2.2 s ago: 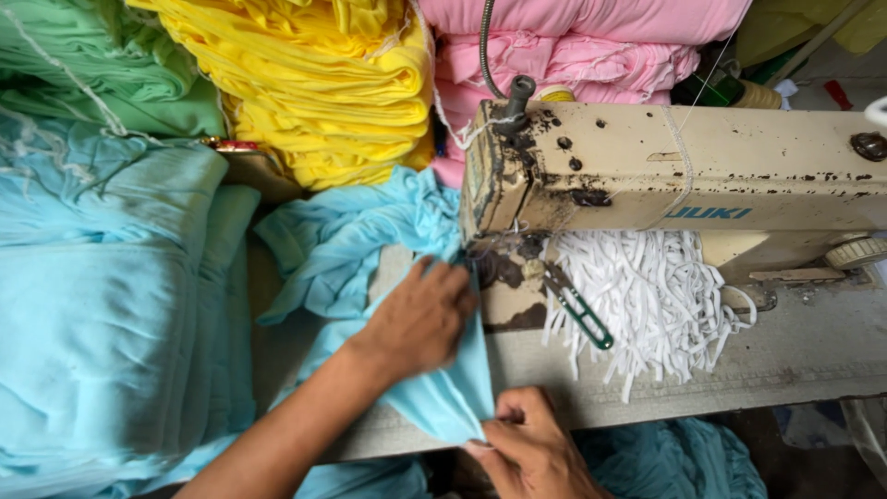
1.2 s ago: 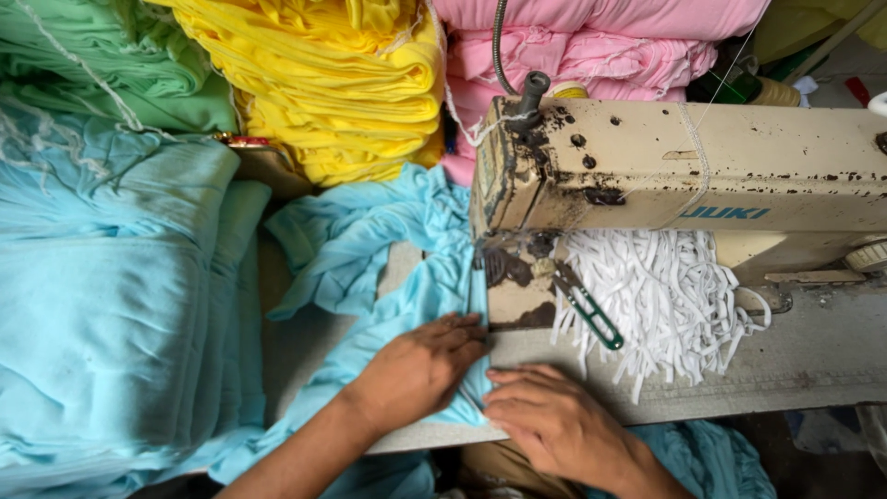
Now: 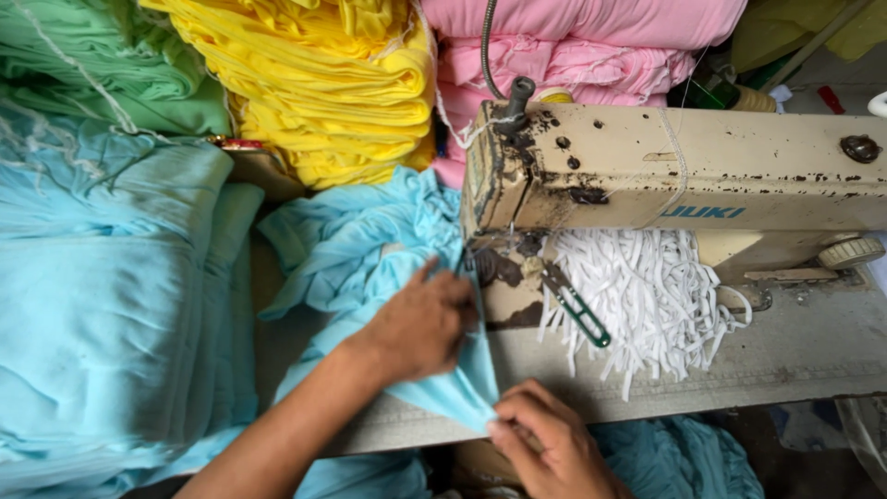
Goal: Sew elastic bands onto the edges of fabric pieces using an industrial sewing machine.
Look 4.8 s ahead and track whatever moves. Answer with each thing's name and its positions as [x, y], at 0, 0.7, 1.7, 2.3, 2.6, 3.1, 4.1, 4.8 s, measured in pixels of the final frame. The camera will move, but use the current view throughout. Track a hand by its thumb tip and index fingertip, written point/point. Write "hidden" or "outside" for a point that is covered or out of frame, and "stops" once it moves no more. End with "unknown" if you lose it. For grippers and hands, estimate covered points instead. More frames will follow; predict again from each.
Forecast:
light blue fabric piece: [416, 333] [405, 324] [402, 297] [403, 360] [398, 337] [394, 285] [441, 359] [434, 368]
left hand: [464, 344]/[464, 334] [473, 384]/[457, 374] [450, 297]/[423, 315] [484, 480]/[499, 452] [473, 388]/[462, 379] [455, 328]/[479, 298] [454, 356]/[499, 315] [458, 330]/[477, 305]
right hand: [492, 426]/[495, 429] [487, 443]/[478, 435] [459, 380]/[469, 362] [503, 438]/[482, 416] [489, 456]/[483, 452] [490, 361]/[484, 362] [493, 493]/[500, 493] [482, 451]/[483, 453]

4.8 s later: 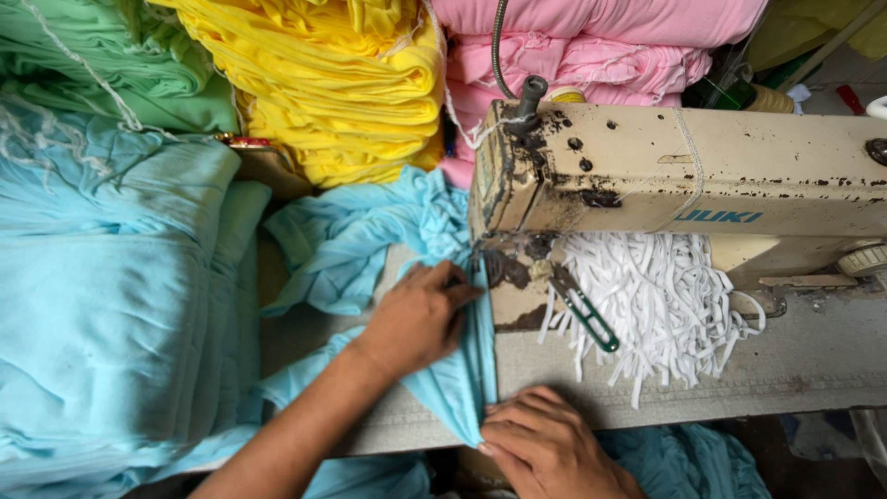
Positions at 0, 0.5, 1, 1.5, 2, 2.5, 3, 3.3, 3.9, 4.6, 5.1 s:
light blue fabric piece: [437, 353] [413, 317] [386, 246] [358, 293] stops
light blue fabric piece: hidden hidden hidden [371, 458] [340, 439] [327, 430] outside outside [496, 387] [481, 401] [464, 456]
left hand: [462, 320]/[481, 296] [461, 359]/[485, 337] [446, 283]/[469, 276] [395, 389]/[407, 391] [425, 421]/[408, 413] [224, 421]/[236, 421] outside outside [469, 281]/[471, 266] [458, 309]/[461, 291] [387, 488]/[418, 474]
right hand: [483, 438]/[483, 440] [476, 439]/[477, 436] [474, 344]/[469, 337] outside/[416, 486] [411, 453]/[402, 397] [427, 408]/[426, 386] outside/[371, 427] outside [504, 280]/[522, 284] [619, 318]/[621, 313] [549, 417]/[530, 409]

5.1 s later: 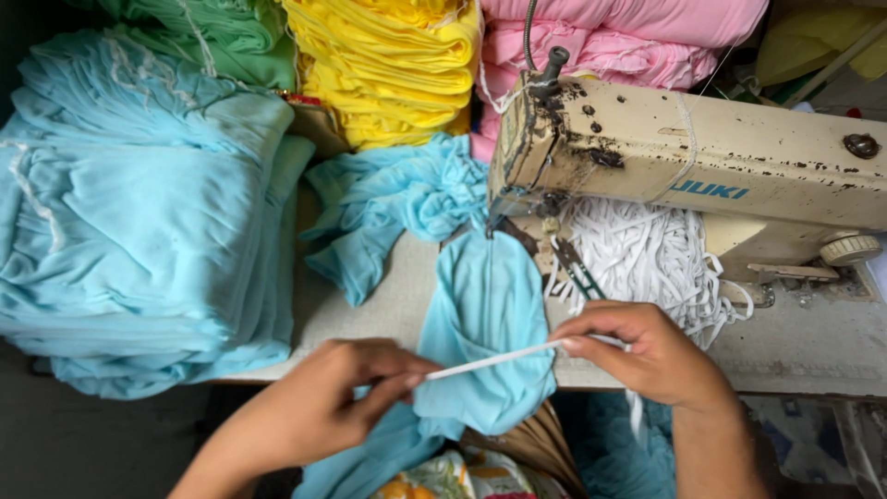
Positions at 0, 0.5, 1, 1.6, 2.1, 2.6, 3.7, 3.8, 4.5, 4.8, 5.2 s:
light blue fabric piece: [485, 333] [485, 333] [485, 333] [485, 333] [485, 333] [485, 333] [507, 352] [509, 355] [517, 373] [521, 377] [477, 372]
white elastic band: [492, 360] [440, 326] [496, 414] [491, 426] [508, 376] [511, 374] [505, 343] [507, 344] [544, 297] [545, 298] [521, 315]
green thread snips: [579, 274] [579, 274] [579, 274] [579, 274] [579, 274] [579, 274] [579, 274] [579, 274] [579, 274] [579, 274] [628, 302]
left hand: [423, 377]/[448, 376] [270, 330]/[273, 321] [466, 375]/[473, 334] [485, 360]/[493, 332] [501, 289]/[502, 282] [499, 291]/[494, 286] [481, 280]/[490, 285] [483, 277]/[490, 286] [549, 315]/[521, 261] [544, 316]/[524, 264] [506, 303]/[507, 290]
right hand: [567, 349]/[549, 341] [632, 337]/[633, 324] [523, 371]/[513, 362] [494, 368]/[492, 358] [518, 295]/[515, 287] [515, 299]/[515, 290] [538, 300]/[514, 293] [539, 301]/[515, 292] [792, 336]/[788, 321] [776, 315]/[785, 314] [608, 319]/[608, 299]

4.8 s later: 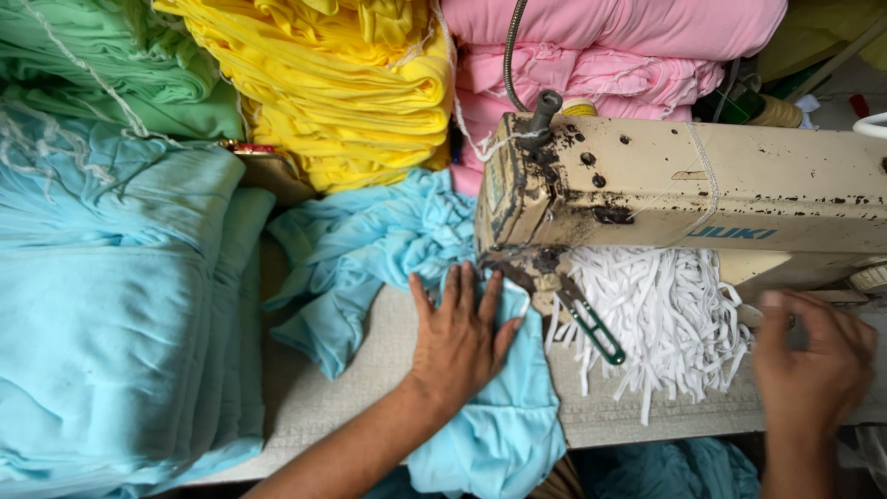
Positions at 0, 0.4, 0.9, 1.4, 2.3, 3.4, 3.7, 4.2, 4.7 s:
light blue fabric piece: [499, 395] [453, 393] [452, 401] [464, 367] [393, 359] [398, 354] [392, 328] [385, 327] [403, 362]
white elastic band: [523, 305] [499, 326] [476, 355] [459, 318] [448, 298] hidden hidden [436, 288] [453, 339]
green thread snips: [590, 324] [597, 325] [525, 294] [559, 297] stops
left hand: [523, 323]/[500, 270] [482, 314]/[484, 299] [486, 315]/[501, 310] [479, 415]/[453, 375] [469, 379]/[441, 374] [448, 364]/[468, 339] [448, 320]/[466, 292] [411, 325]/[406, 309] [457, 308]/[452, 298]
right hand: [761, 304]/[770, 302] [590, 321]/[589, 299] [526, 310]/[538, 292] [533, 375]/[516, 339] [481, 442]/[486, 462] [470, 433]/[465, 427] [480, 372]/[473, 370] [468, 323]/[449, 294] [457, 452]/[468, 449]

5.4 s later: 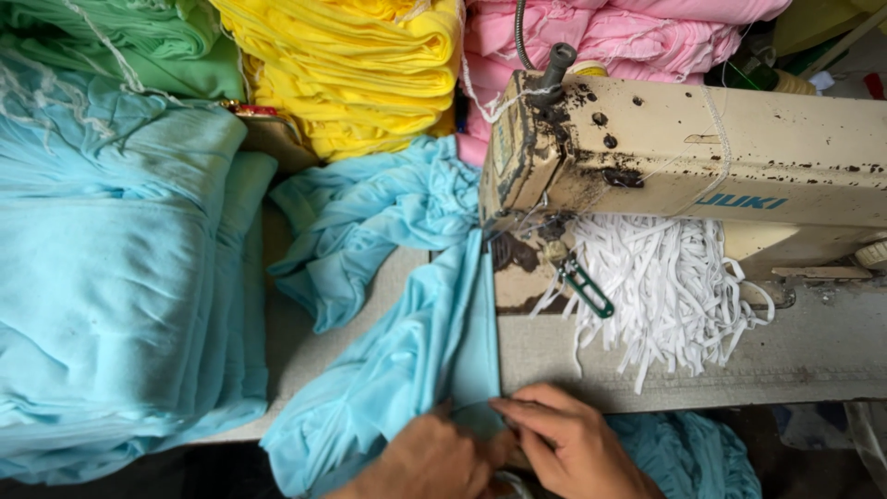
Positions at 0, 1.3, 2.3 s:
light blue fabric piece: [409, 353] [415, 294] [412, 316]
left hand: [499, 475]/[496, 433] [506, 388]/[493, 364] [488, 372]/[464, 365]
right hand: [515, 422]/[491, 399] [484, 389]/[492, 380] [500, 439]/[489, 432]

